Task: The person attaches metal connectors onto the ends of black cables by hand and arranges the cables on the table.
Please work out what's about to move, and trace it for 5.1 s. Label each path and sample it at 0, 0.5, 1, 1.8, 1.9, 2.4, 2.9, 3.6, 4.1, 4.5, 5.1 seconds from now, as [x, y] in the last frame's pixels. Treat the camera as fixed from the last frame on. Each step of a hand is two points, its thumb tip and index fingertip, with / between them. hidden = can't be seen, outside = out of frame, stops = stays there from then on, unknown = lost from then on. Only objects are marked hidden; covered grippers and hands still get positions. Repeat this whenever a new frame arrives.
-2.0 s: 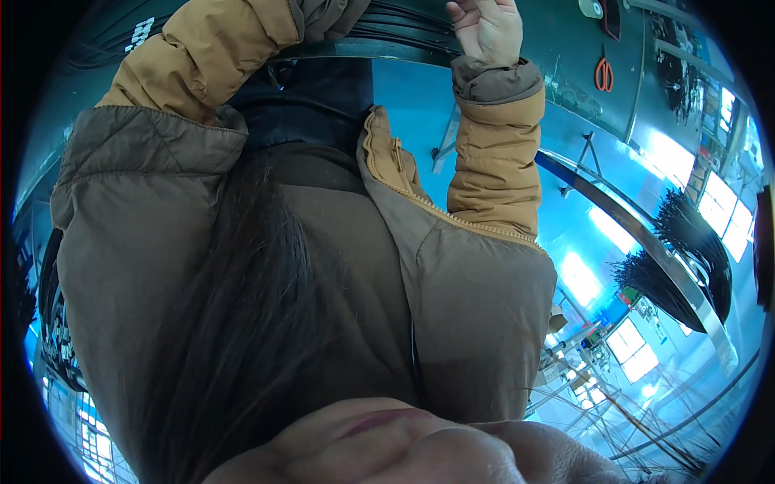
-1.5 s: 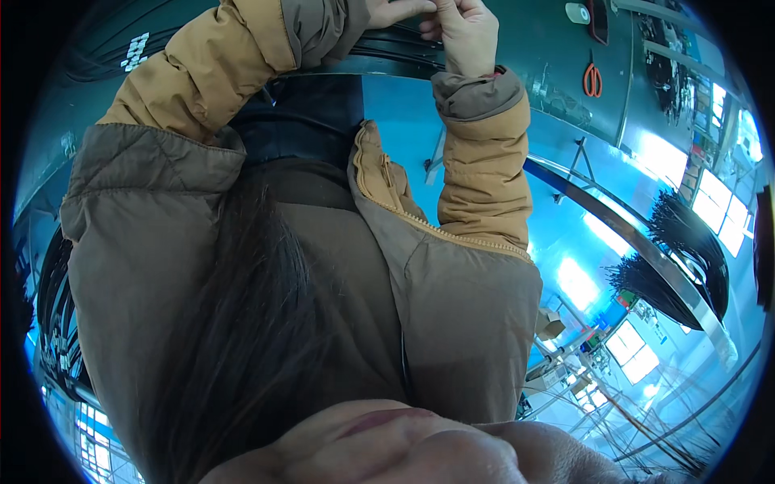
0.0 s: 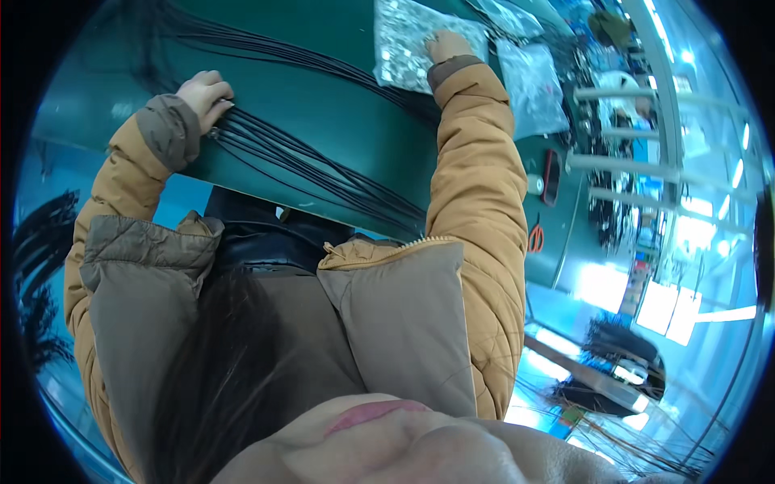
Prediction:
handful of small metal connectors: hidden [447, 44] [472, 122] [451, 157] [442, 154] [461, 174] [463, 178] [452, 173] [453, 176] stops
black cable: hidden hidden hidden [436, 136] [436, 137] [447, 151] [452, 156] hidden hidden hidden [448, 164]
left hand: [223, 102]/[227, 93] [278, 69]/[279, 60] [370, 101]/[375, 89] [417, 130]/[422, 118] [432, 136]/[433, 126] [429, 134]/[427, 129] [426, 138]/[425, 133] [442, 150]/[450, 144] [435, 135]/[433, 129] [435, 139]/[432, 133] [428, 149]/[427, 144]
right hand: [426, 38]/[433, 39] [446, 26]/[447, 27] [485, 102]/[476, 103] [459, 138]/[452, 135] [449, 133]/[446, 135] [470, 153]/[465, 148] [470, 155]/[466, 155] [468, 150]/[452, 149] [463, 157]/[454, 160] [432, 164]/[435, 163] [460, 159]/[455, 158]

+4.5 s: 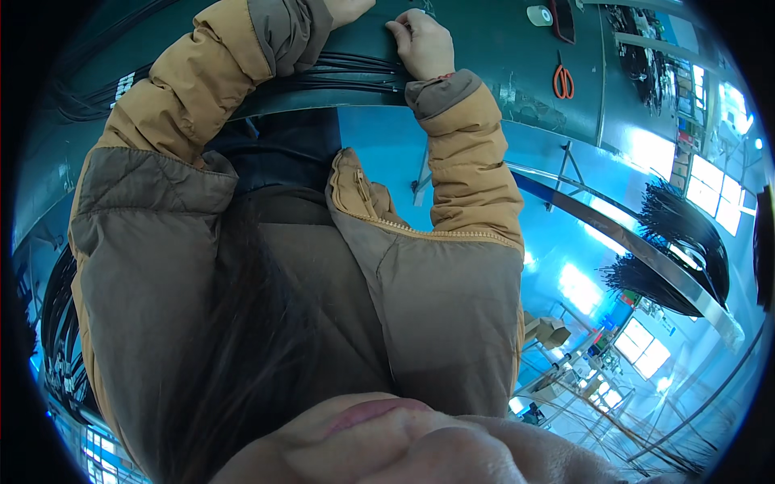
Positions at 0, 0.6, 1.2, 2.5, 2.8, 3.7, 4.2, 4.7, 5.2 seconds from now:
handful of small metal connectors: [428, 27] [432, 31] hidden hidden hidden hidden [438, 44] [429, 38] [420, 33]
black cable: hidden [400, 6] [393, 11] [332, 13] [270, 33] [338, 40] [338, 40] [338, 40] hidden
black cable: hidden hidden hidden hidden hidden outside outside [373, 6] [386, 5]
left hand: outside [373, 1]/outside [366, 17]/[367, 12] [279, 11]/[276, 7] [142, 61]/[138, 58] outside outside [353, 4]/outside [372, 3]/outside
right hand: [393, 19]/[399, 18] [427, 4]/[421, 5] [423, 2]/[416, 9] [420, 26]/[418, 32] [432, 45]/[432, 50] [425, 15]/[433, 18] [431, 12]/[421, 10] [406, 10]/[398, 11] [424, 2]/[406, 10]

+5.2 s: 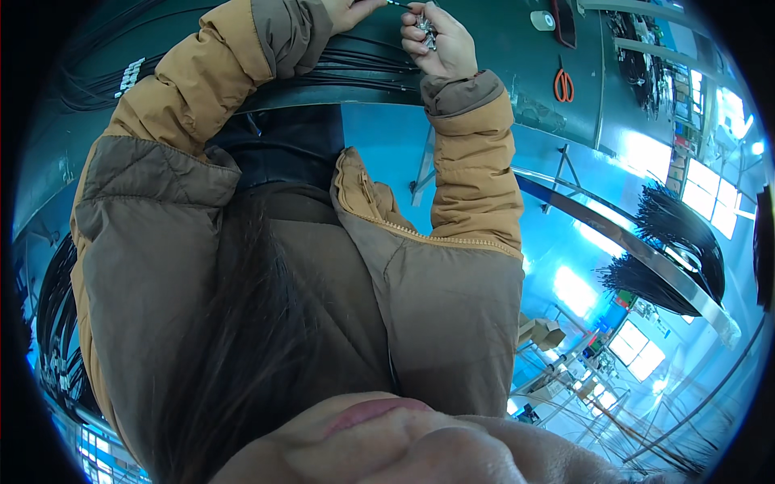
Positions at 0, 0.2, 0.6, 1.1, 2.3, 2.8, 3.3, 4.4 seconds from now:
black cable: [395, 4] [396, 3] [398, 6] [398, 6] [395, 14] [326, 15] [271, 21] [272, 27]
left hand: [382, 1]/outside [380, 0]/outside [380, 3]/outside [378, 3]/outside [372, 11]/[374, 5] [224, 9]/[224, 6] [165, 39]/[166, 34] [130, 54]/[132, 49]
right hand: [431, 2]/[413, 10] [428, 5]/[412, 7] [426, 7]/[415, 11] [424, 10]/[418, 11] [417, 20]/[413, 22] [435, 45]/[438, 53] [423, 39]/[427, 46] [427, 48]/[430, 53]

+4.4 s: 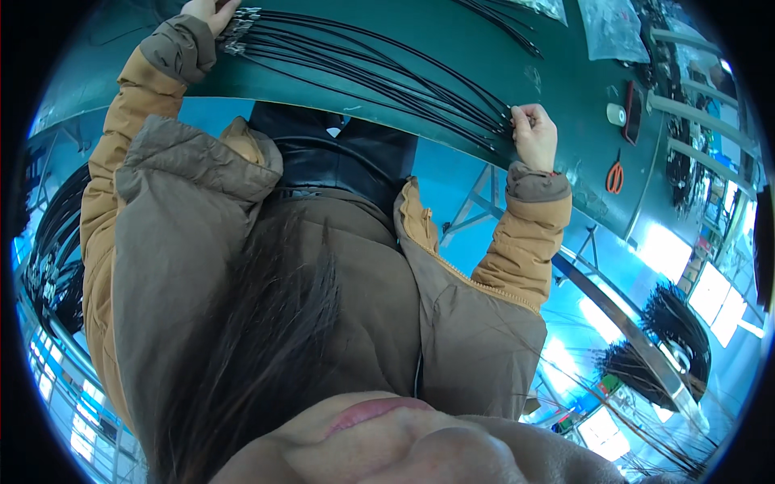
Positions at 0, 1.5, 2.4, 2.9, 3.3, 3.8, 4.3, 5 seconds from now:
left hand: [231, 4]/outside [478, 49]/[479, 44] [478, 56]/[479, 50] [469, 53]/[477, 50] [499, 61]/[500, 56] [491, 61]/[489, 57] [486, 64]/[485, 59] [485, 65]/[484, 60]
right hand: [509, 105]/[510, 111] [529, 78]/[522, 71] [526, 78]/[519, 69] [514, 74]/[513, 69] [522, 69]/[509, 62] [518, 80]/[515, 69] [521, 81]/[520, 71] [523, 82]/[523, 71]

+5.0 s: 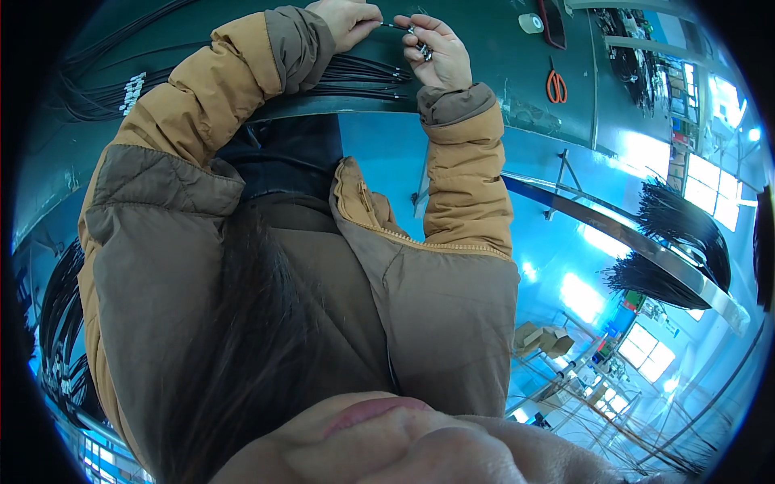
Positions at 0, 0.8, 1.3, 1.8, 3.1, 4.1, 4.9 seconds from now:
black cable: [385, 24] [384, 27] [381, 25] [381, 19] [267, 36] [343, 47] [343, 47]
black cable: hidden hidden hidden hidden hidden outside [367, 14]
left hand: [374, 26]/[373, 22] [372, 28]/[372, 24] [371, 28]/[372, 24] [372, 20]/[373, 16] [145, 63]/[145, 60] [243, 12]/[241, 4] [348, 16]/[348, 8]
right hand: [417, 27]/[413, 16] [412, 29]/[408, 18] [408, 20]/[404, 12] [406, 13]/[404, 20] [419, 50]/[419, 56] [422, 21]/[414, 23] [415, 20]/[401, 19]

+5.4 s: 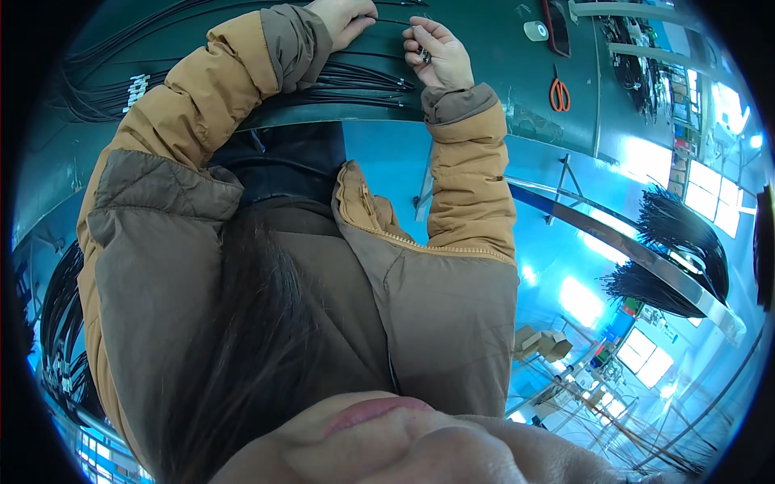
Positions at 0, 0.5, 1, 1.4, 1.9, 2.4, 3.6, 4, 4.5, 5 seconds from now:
handful of small metal connectors: [425, 56] [422, 55] [419, 55] [417, 54] [417, 54] [418, 55] hidden hidden hidden [461, 74]
black cable: [387, 21] [386, 26] [376, 27] [384, 29] [384, 27] [385, 26] [383, 23] [291, 19] [289, 39] [313, 52]
left hand: [368, 21]/[368, 17] [370, 28]/[369, 23] [379, 30]/[383, 22] [374, 30]/[372, 27] [374, 30]/[373, 26] [374, 28]/[373, 25] [362, 20]/[358, 15] [188, 30]/[187, 29] [156, 66]/[155, 64] [244, 9]/[244, 2]
right hand: [417, 26]/[410, 20] [400, 25]/[397, 24] [403, 23]/[396, 28] [414, 30]/[406, 20] [415, 25]/[410, 19] [422, 24]/[406, 25] [405, 24]/[403, 28] [419, 32]/[418, 39] [425, 49]/[430, 53] [451, 52]/[444, 49]

